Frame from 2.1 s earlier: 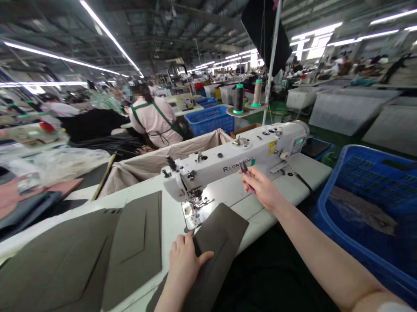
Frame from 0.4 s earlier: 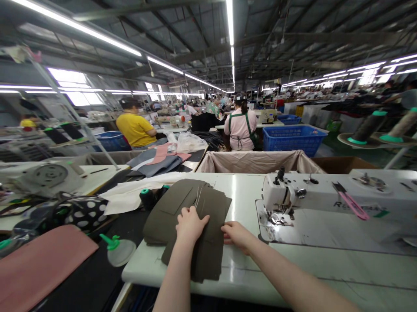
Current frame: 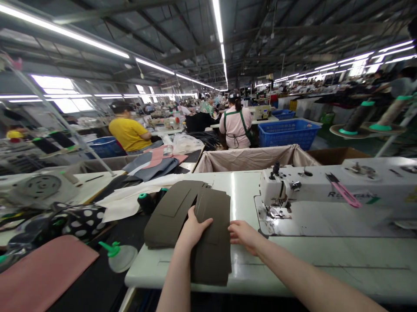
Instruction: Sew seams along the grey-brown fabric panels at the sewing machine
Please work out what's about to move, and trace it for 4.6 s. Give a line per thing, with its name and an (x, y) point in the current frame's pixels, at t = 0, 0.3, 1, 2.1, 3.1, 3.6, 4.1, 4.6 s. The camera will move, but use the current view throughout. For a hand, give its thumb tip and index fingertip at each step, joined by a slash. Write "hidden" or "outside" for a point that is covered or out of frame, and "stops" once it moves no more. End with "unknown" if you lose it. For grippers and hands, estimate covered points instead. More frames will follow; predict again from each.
narrow stack of grey-brown fabric panels: (210, 238) (215, 229) (218, 241) (219, 245) (215, 239) (225, 243) (223, 217) (214, 221)
rounded stack of grey-brown fabric panels: (169, 213) (169, 213) (190, 224) (178, 211) stops
left hand: (209, 218)/(200, 213) (215, 225)/(211, 211) (186, 206)/(189, 203) (213, 253)/(218, 227) (176, 263)/(184, 241) (199, 290)/(208, 256) (194, 260)/(210, 243) (183, 249)/(195, 237)
right hand: (227, 229)/(224, 228) (237, 206)/(243, 197) (231, 197)/(229, 197) unknown

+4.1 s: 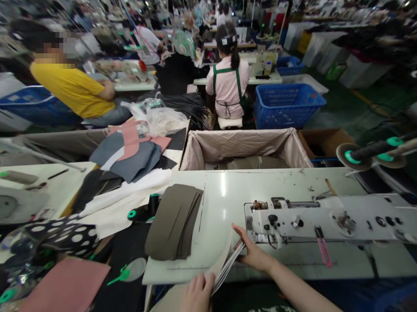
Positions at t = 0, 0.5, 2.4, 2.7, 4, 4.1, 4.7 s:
narrow stack of grey-brown fabric panels: (222, 264) (213, 269) hidden hidden hidden hidden hidden
rounded stack of grey-brown fabric panels: (174, 221) (174, 221) (190, 205) (213, 177) (234, 169) (235, 169) (231, 173)
left hand: (200, 305)/(211, 277) (190, 302)/(198, 281) unknown
right hand: (237, 262)/(234, 230) (241, 254)/(242, 251) (187, 185)/(191, 184) (215, 155)/(218, 156) (238, 163)/(234, 164) (234, 164)/(233, 164) (224, 164)/(226, 162)

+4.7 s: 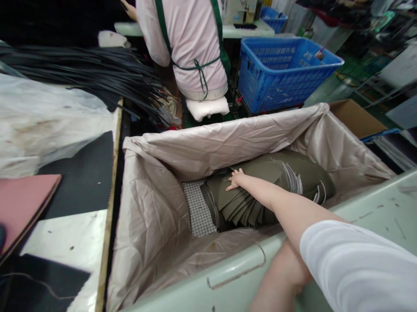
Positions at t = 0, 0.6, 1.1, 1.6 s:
rounded stack of grey-brown fabric panels: (242, 201) (251, 202) (255, 202) (256, 200)
left hand: (331, 237)/(331, 225) (347, 249)/(343, 233) (344, 254)/(340, 241) (347, 248)/(347, 239)
right hand: (226, 189)/(226, 179) (241, 199)/(234, 192) (274, 206)/(259, 204) (262, 177)/(255, 169)

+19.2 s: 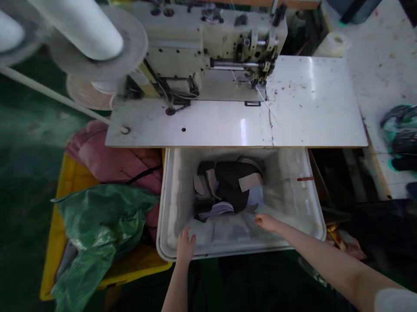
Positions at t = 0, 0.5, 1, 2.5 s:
left hand: (193, 234)/(192, 228) (211, 204)/(210, 201) (221, 202)/(224, 196) (233, 189)/(236, 187)
right hand: (253, 222)/(254, 220) (246, 194)/(248, 192) (238, 183)/(240, 181) unknown

